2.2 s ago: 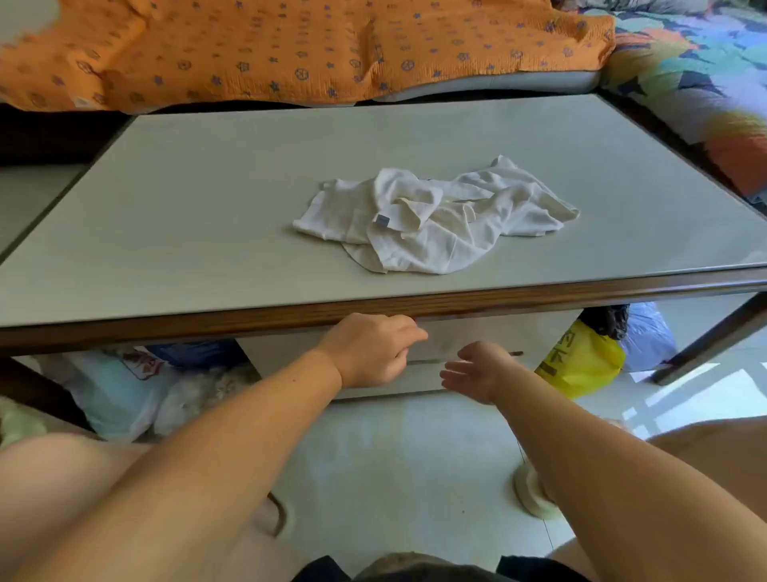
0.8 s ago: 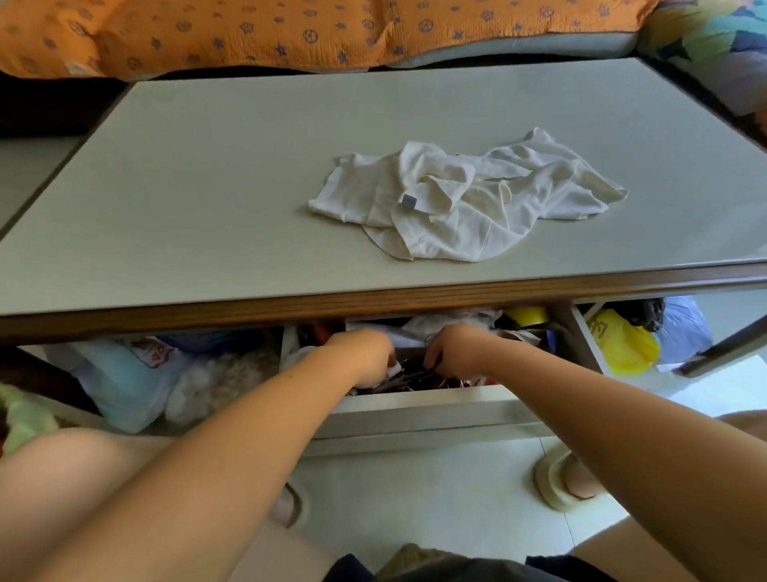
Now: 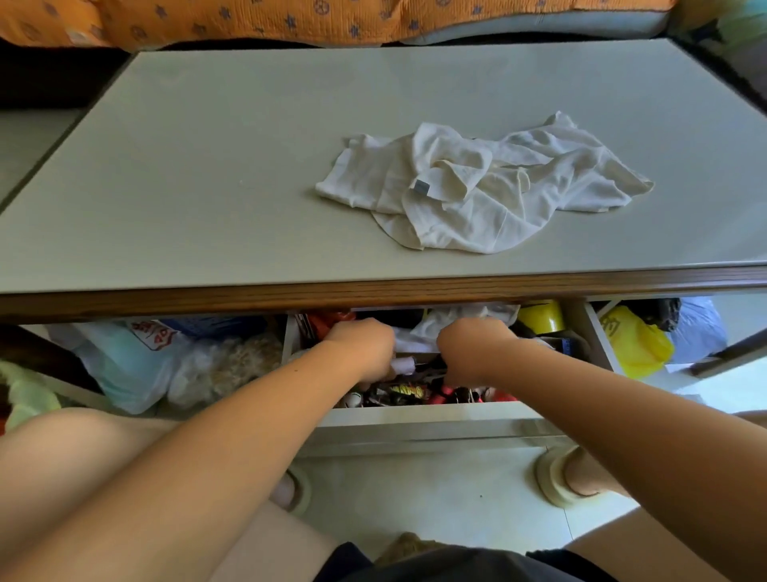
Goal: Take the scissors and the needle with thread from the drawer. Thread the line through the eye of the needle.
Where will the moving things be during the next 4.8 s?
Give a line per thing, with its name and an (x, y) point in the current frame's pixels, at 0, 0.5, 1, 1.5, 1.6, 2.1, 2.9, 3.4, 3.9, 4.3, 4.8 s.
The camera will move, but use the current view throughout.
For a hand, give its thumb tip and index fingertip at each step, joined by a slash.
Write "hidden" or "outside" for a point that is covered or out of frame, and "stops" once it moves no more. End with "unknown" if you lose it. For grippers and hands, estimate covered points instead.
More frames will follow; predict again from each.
white table drawer: (437, 396) (437, 396) (437, 396) (430, 388) (425, 386) (449, 342) stops
black-handled scissors: hidden (473, 302) (430, 228) stops
white thread spool: (401, 366) (391, 298) (355, 220) (385, 232) (389, 236) (445, 169) (470, 118) (447, 141) (453, 148) (446, 148) (438, 145)
sewing needle with thread: hidden hidden hidden hidden hidden hidden hidden (483, 109) (486, 127) (495, 112) (506, 91)
left hand: (414, 360)/(380, 368) (401, 293)/(367, 301) (364, 219)/(343, 235) (390, 235)/(376, 250) (396, 238)/(382, 255) (471, 157)/(453, 177) (477, 122)/(479, 125) (479, 113)/(481, 123) (479, 133)/(487, 134) (475, 136)/(478, 138) (463, 115)/(470, 132)
right hand: (449, 374)/(458, 362) (483, 311)/(488, 297) (413, 279)/(429, 253) (414, 422)/(410, 350) (413, 409)/(417, 341) (502, 143)/(472, 139) (510, 93)/(503, 96) (497, 111)/(489, 113) (491, 117)/(486, 122) (492, 126)/(481, 117) (503, 105)/(499, 110)

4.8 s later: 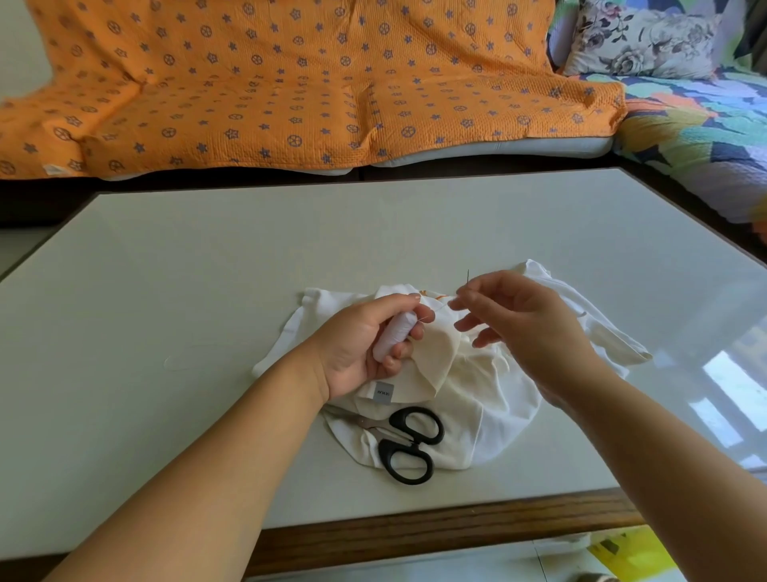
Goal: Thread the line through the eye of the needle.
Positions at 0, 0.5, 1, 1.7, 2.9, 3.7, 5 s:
white thread spool: (394, 335) (396, 331) (365, 320) (377, 321) (367, 319) (324, 312) (331, 322)
left hand: (421, 300)/(431, 321) (424, 293)/(427, 313) (383, 280)/(390, 285) (406, 279)/(406, 276) (390, 285)/(397, 277) (344, 276)/(350, 273) (351, 289)/(360, 284)
right hand: (466, 294)/(462, 298) (467, 295)/(463, 295) (506, 295)/(495, 295) (431, 317)/(421, 335) (426, 315)/(417, 333) (551, 294)/(550, 307) (527, 288)/(510, 304)

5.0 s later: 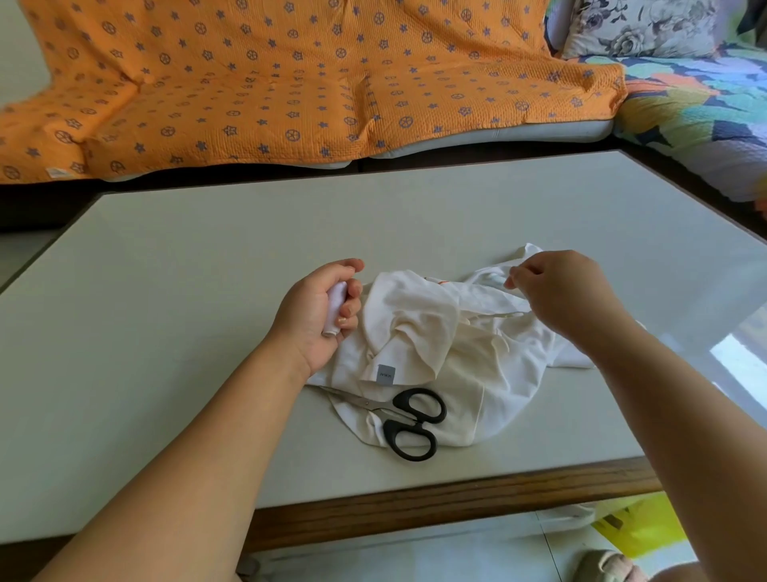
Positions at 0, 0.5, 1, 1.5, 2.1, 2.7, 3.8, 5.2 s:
white table drawer: (419, 532) (419, 532) (419, 532) (419, 532) (419, 532) (415, 511) outside outside
black-handled scissors: (394, 413) (394, 413) (394, 413) (394, 413) (394, 413) (394, 413) (396, 429) hidden
white thread spool: (334, 308) (353, 320) hidden hidden (362, 424) (343, 548) outside hidden
left hand: (352, 276)/(361, 271) (371, 286)/(384, 284) (480, 300)/(486, 319) (436, 300)/(444, 291) (387, 389)/(407, 367) (370, 508)/(406, 511) outside/(372, 562) (341, 534)/(347, 541)
right hand: (525, 270)/(509, 287) (585, 244)/(554, 235) (502, 266)/(498, 265) (526, 273)/(518, 297) (425, 450)/(410, 475) (446, 551)/(433, 545) (397, 458)/(402, 410) (389, 579)/(423, 572)

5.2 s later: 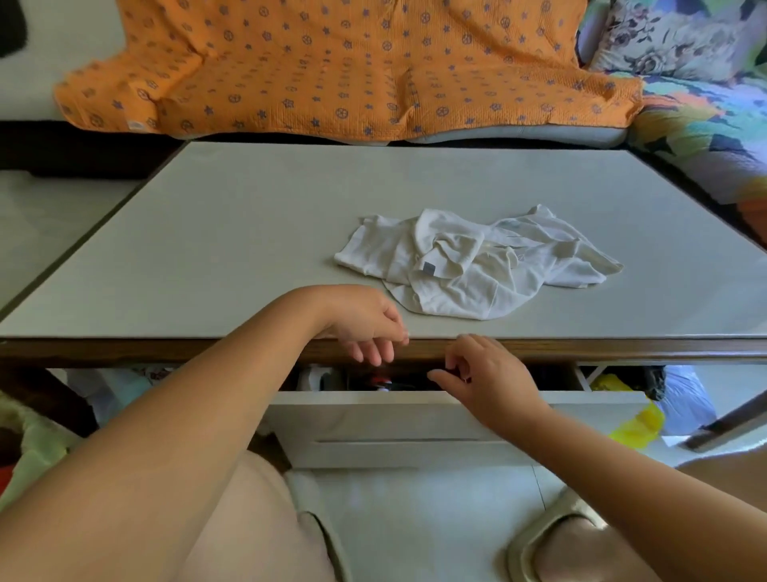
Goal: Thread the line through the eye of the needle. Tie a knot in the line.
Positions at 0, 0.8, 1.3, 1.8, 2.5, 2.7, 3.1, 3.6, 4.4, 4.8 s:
white table drawer: (437, 410) (529, 316) stops
sewing needle with thread: hidden hidden hidden (537, 179) (598, 178) (610, 181) (562, 180) (546, 182) (615, 192) (590, 193)
left hand: (405, 331)/(406, 343) (498, 211)/(500, 210) (493, 197)/(495, 191) (543, 203)/(542, 193) (533, 214)/(540, 219) (509, 208)/(517, 209) (518, 210)/(527, 208) (534, 203)/(535, 199) (436, 217)/(444, 212) (543, 197)/(556, 168)
right hand: (428, 372)/(451, 366) (520, 223)/(511, 228) (528, 234)/(528, 245) (540, 185)/(533, 191) (593, 186)/(589, 186) (611, 189)/(603, 193) (564, 189)/(557, 194) (553, 184)/(547, 191) (628, 207)/(622, 202) (542, 205)/(540, 209)

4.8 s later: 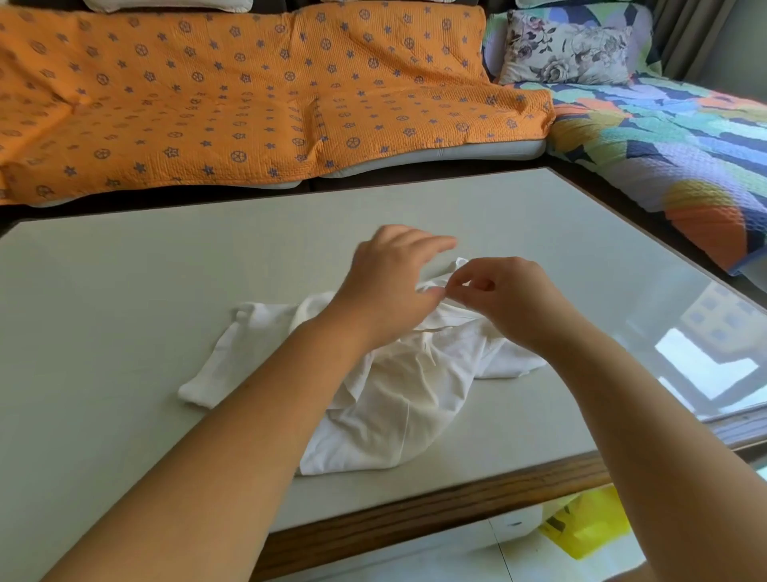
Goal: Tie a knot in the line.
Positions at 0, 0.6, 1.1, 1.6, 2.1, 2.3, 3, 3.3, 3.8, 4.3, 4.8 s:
sewing needle with thread: (508, 261) (452, 281) (447, 275) (434, 263) (429, 261) (432, 261) (442, 267) (443, 271) (440, 270) (444, 267) (441, 262)
left hand: (447, 282)/(458, 239) (455, 285)/(460, 284) (441, 282)/(447, 281) (424, 275)/(435, 274) (420, 273)/(431, 273) (421, 273)/(433, 273) (440, 270)/(444, 274) (439, 274)/(444, 276) (437, 270)/(441, 276) (444, 272)/(448, 262) (439, 259)/(443, 258)
right hand: (451, 287)/(448, 293) (451, 294)/(449, 294) (491, 252)/(467, 247) (497, 251)/(468, 236) (496, 239)/(470, 238) (461, 259)/(449, 254) (451, 253)/(444, 264) (495, 231)/(442, 268) (448, 261)/(443, 271) (448, 258)/(449, 273) (447, 254)/(447, 269)

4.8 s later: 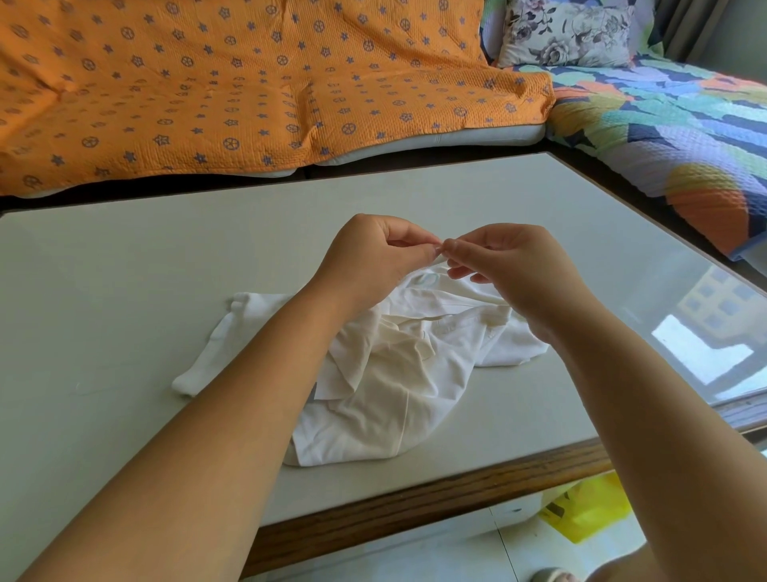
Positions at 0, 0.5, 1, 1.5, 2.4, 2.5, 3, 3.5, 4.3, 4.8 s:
sewing needle with thread: (440, 247) (434, 245) (426, 244) (422, 242) (421, 245) (420, 245) (400, 240) (374, 238) (348, 233) (321, 227)
left hand: (438, 244)/(442, 243) (431, 243)/(437, 241) (428, 242)/(430, 242) (424, 240)/(428, 241) (427, 241)/(427, 241) (426, 239)/(426, 242) (407, 230)/(411, 230) (377, 215)/(378, 212) (353, 209)/(352, 206) (327, 199)/(327, 199)
right hand: (446, 239)/(446, 255) (463, 224)/(440, 255) (470, 228)/(448, 246) (432, 261)/(423, 264) (434, 254)/(429, 265) (435, 254)/(429, 264) (437, 253)/(426, 262) (442, 274)/(435, 280) (470, 254)/(451, 273) (478, 242)/(458, 285)

